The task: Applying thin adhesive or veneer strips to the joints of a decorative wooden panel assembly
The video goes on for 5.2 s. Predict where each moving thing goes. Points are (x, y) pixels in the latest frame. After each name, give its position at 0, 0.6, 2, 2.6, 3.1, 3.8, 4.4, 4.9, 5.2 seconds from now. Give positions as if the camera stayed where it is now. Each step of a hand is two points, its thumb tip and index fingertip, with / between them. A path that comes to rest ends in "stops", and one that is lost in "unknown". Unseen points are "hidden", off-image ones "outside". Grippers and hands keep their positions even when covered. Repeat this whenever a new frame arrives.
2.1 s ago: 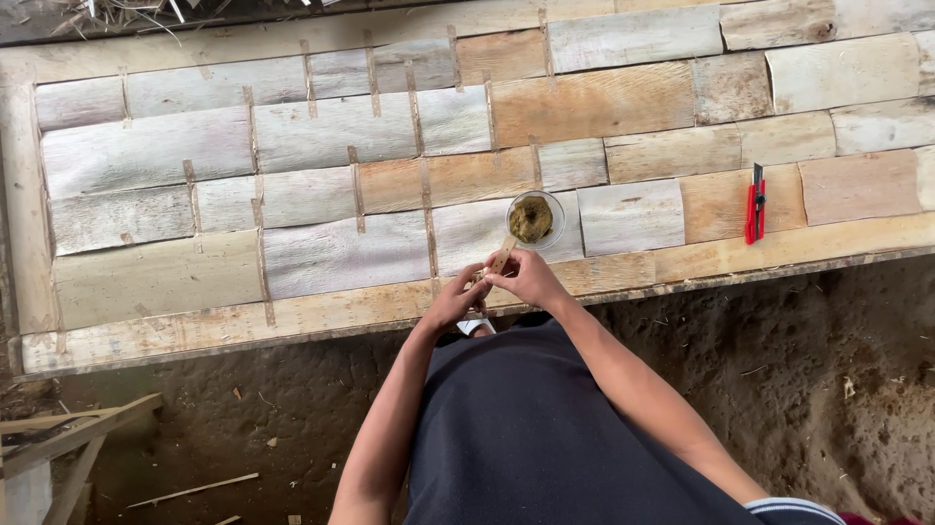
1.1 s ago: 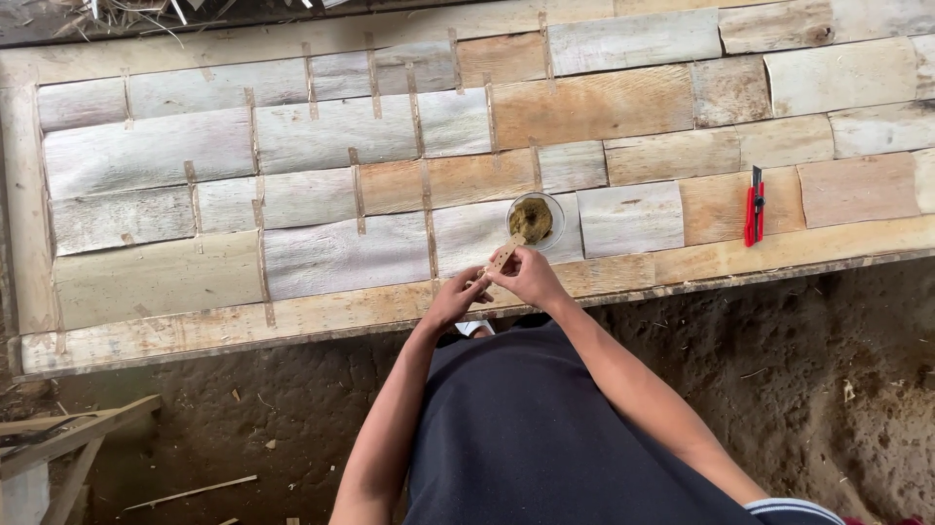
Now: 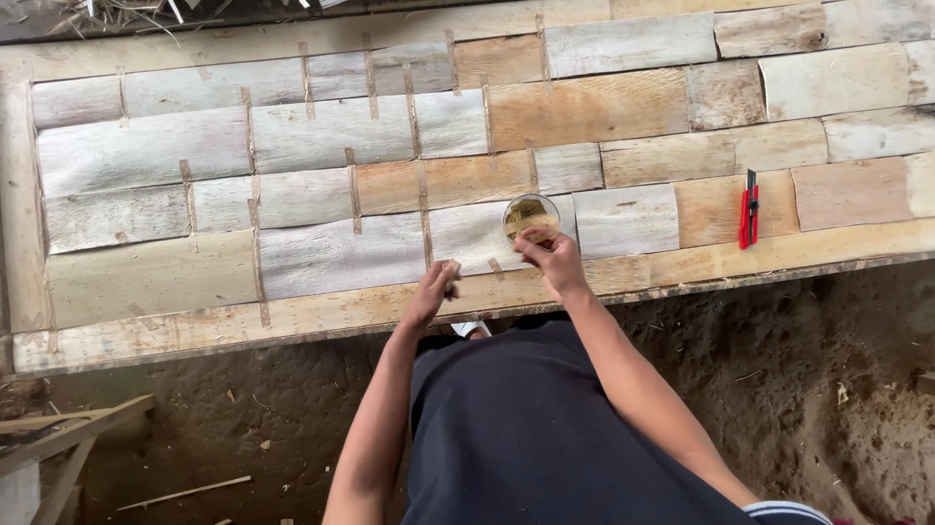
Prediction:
small roll of brown tape: (449, 289) (420, 278) stops
perforated brown tape strip: (523, 226) (499, 200) (501, 205) (500, 204) (501, 206) (502, 199) (518, 213) (528, 218) (546, 231)
left hand: (451, 268)/(460, 266) (435, 290)/(417, 269) (528, 271)/(533, 226) (530, 272)/(532, 226) (537, 270)/(540, 218) (530, 263)/(532, 220) (524, 260)/(541, 208) stops
right hand: (513, 243)/(522, 236) (505, 197)/(507, 188) (539, 227)/(535, 224) (537, 231)/(536, 240) (548, 234)/(539, 238) (543, 234)/(538, 240) (554, 239)/(554, 241) (564, 246)/(564, 248) (571, 242)/(572, 246)

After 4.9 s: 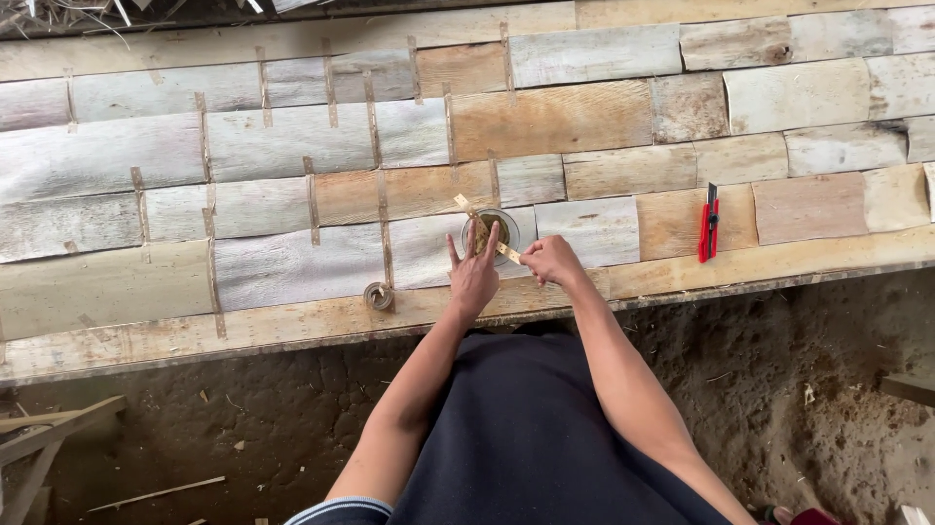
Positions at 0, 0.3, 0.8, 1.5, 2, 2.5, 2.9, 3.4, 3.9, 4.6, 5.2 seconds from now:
clear cup with brown sponge: (491, 233) (491, 233) (491, 233) (485, 230) (394, 234) stops
perforated brown tape strip: (486, 233) (503, 248) (514, 249) (567, 207) (500, 237) (469, 249) (454, 239) (428, 236) (425, 245) (441, 252) (458, 250)
left hand: (482, 275)/(497, 220) (484, 273)/(495, 219) (485, 274)/(493, 219) (479, 255)/(485, 249) (444, 240)/(432, 220) (469, 253)/(473, 245) (450, 252)/(448, 232) (424, 237)/(407, 223) (415, 246)/(397, 211) (442, 269)/(441, 228) (453, 278)/(452, 239)
right hand: (521, 262)/(523, 263) (526, 260)/(528, 264) (534, 257)/(538, 261) (588, 211)/(583, 212) (532, 223)/(523, 243) (470, 237)/(484, 263) (461, 233)/(471, 250) (434, 241)/(436, 232) (431, 236)/(435, 234) (431, 256)/(431, 254) (463, 237)/(464, 232)

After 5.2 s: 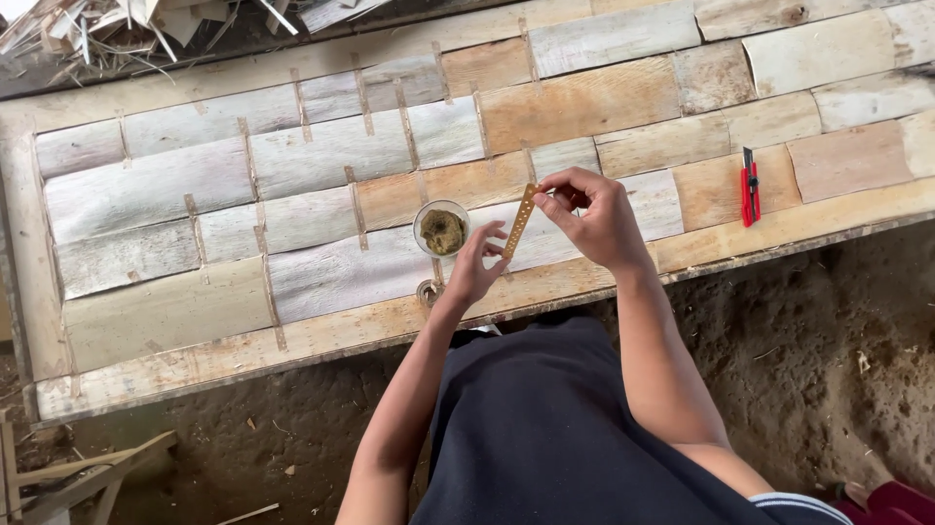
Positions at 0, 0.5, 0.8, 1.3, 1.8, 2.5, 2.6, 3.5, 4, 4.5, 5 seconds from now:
perforated brown tape strip: (519, 223) (566, 222) (586, 223) (588, 225) (578, 226) stops
left hand: (506, 260)/(503, 220) (552, 288)/(545, 254) (576, 286)/(565, 263) (598, 281)/(585, 268) (595, 275)/(586, 274) (590, 272)/(580, 271) (590, 273)/(579, 272) (590, 281)/(582, 276) stops
right hand: (536, 199)/(536, 194) (592, 171)/(590, 168) (604, 177)/(602, 172) (585, 174)/(583, 173) (566, 183)/(564, 182) (564, 184)/(565, 180) (563, 184)/(563, 179) (565, 184)/(567, 179) (564, 185)/(566, 182) (567, 183)/(577, 165) (569, 182)/(580, 168)

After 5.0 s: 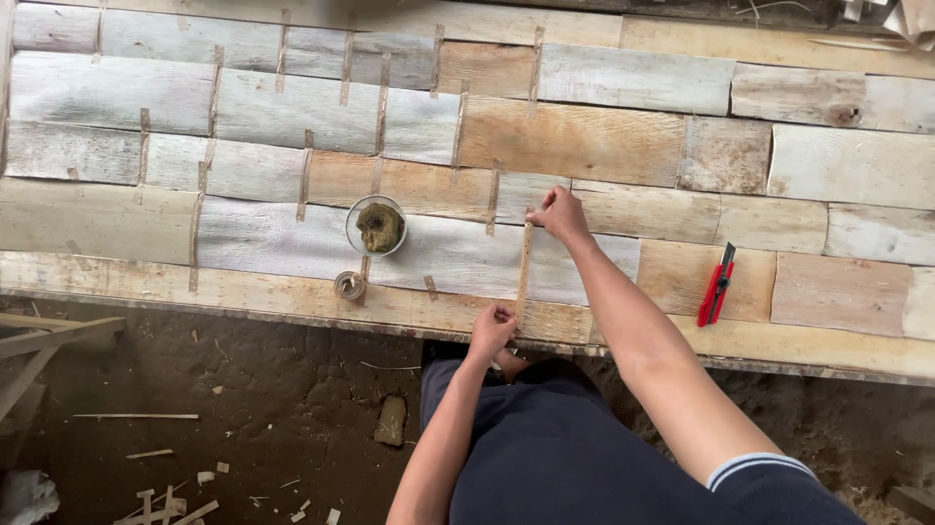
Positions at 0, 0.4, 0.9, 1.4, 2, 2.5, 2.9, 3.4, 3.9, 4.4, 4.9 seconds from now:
left hand: (515, 323)/(512, 316) (515, 320)/(511, 312) (513, 317)/(509, 309) (511, 318)/(509, 310) (509, 317)/(507, 309) (496, 305)/(496, 305) (491, 261)/(512, 238) (502, 235)/(526, 216) (499, 248)/(526, 228) (498, 259)/(525, 241) (496, 282)/(523, 260)
right hand: (529, 218)/(546, 207) (521, 293)/(525, 296) (518, 326)/(519, 323) stops

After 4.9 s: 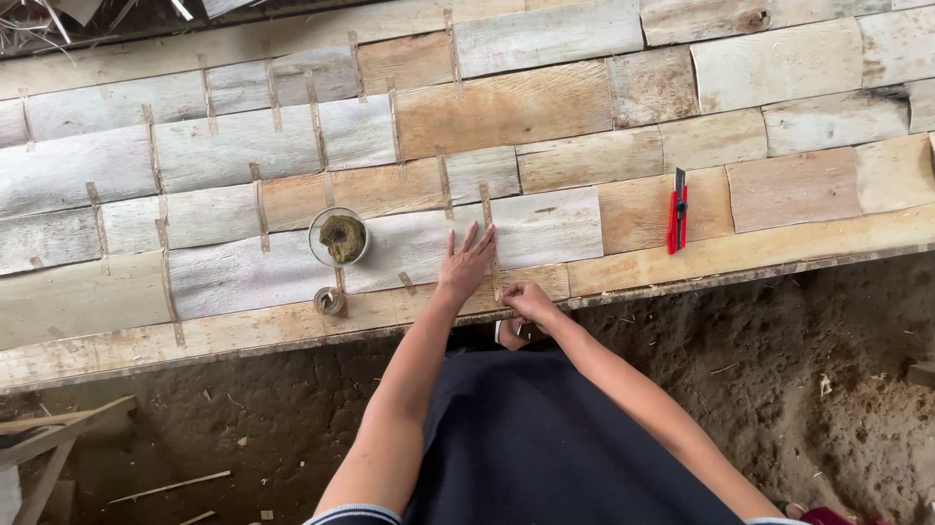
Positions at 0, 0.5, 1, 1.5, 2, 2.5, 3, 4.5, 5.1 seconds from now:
left hand: (474, 264)/(496, 237) (483, 278)/(499, 256) (482, 288)/(500, 273) (489, 290)/(500, 276) (484, 301)/(500, 278) (483, 306)/(502, 281) (490, 314)/(505, 289) (498, 315)/(502, 290) (494, 320)/(506, 296)
right hand: (502, 301)/(503, 297) (503, 301)/(503, 297) (502, 300)/(503, 298) (501, 298)/(502, 296) (501, 295)/(502, 295) (509, 291)/(504, 295) (518, 301)/(521, 303) (506, 280)/(485, 256) (497, 238)/(483, 210)

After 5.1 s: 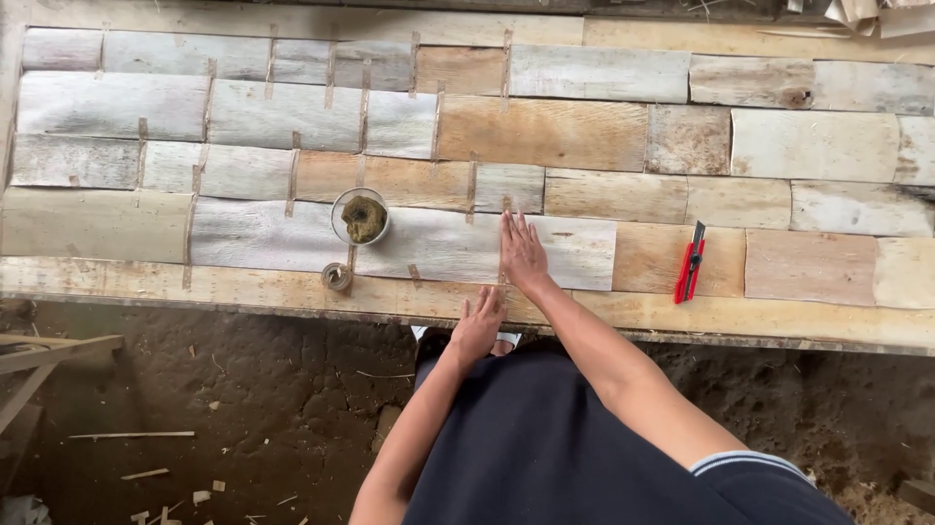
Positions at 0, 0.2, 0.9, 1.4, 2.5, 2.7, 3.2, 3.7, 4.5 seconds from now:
clear cup with brown sponge: (361, 216) (361, 216) (361, 216) (361, 216) (361, 216) (361, 216) (361, 216) (359, 217) (437, 224)
small roll of brown tape: (336, 276) (336, 276) (336, 276) (336, 276) (336, 276) (336, 276) (315, 266) (331, 231) (399, 226)
red utility knife: (690, 265) (690, 265) (690, 265) (690, 265) (713, 255) (720, 248) (707, 255) stops
left hand: (490, 328)/(507, 308) (490, 329)/(507, 308) (490, 328)/(506, 307) (492, 334)/(504, 318) (454, 286)/(450, 297) (385, 275)/(388, 264) (346, 270)/(337, 261) (352, 227)/(337, 226) (415, 229)/(410, 225)
right hand: (511, 247)/(502, 218) (511, 246)/(503, 215) (505, 291)/(492, 266) (517, 295)/(515, 293) (703, 280)/(726, 280) (687, 266)/(691, 269) (581, 279)/(574, 289) (556, 335)/(548, 341) (557, 323)/(551, 330)

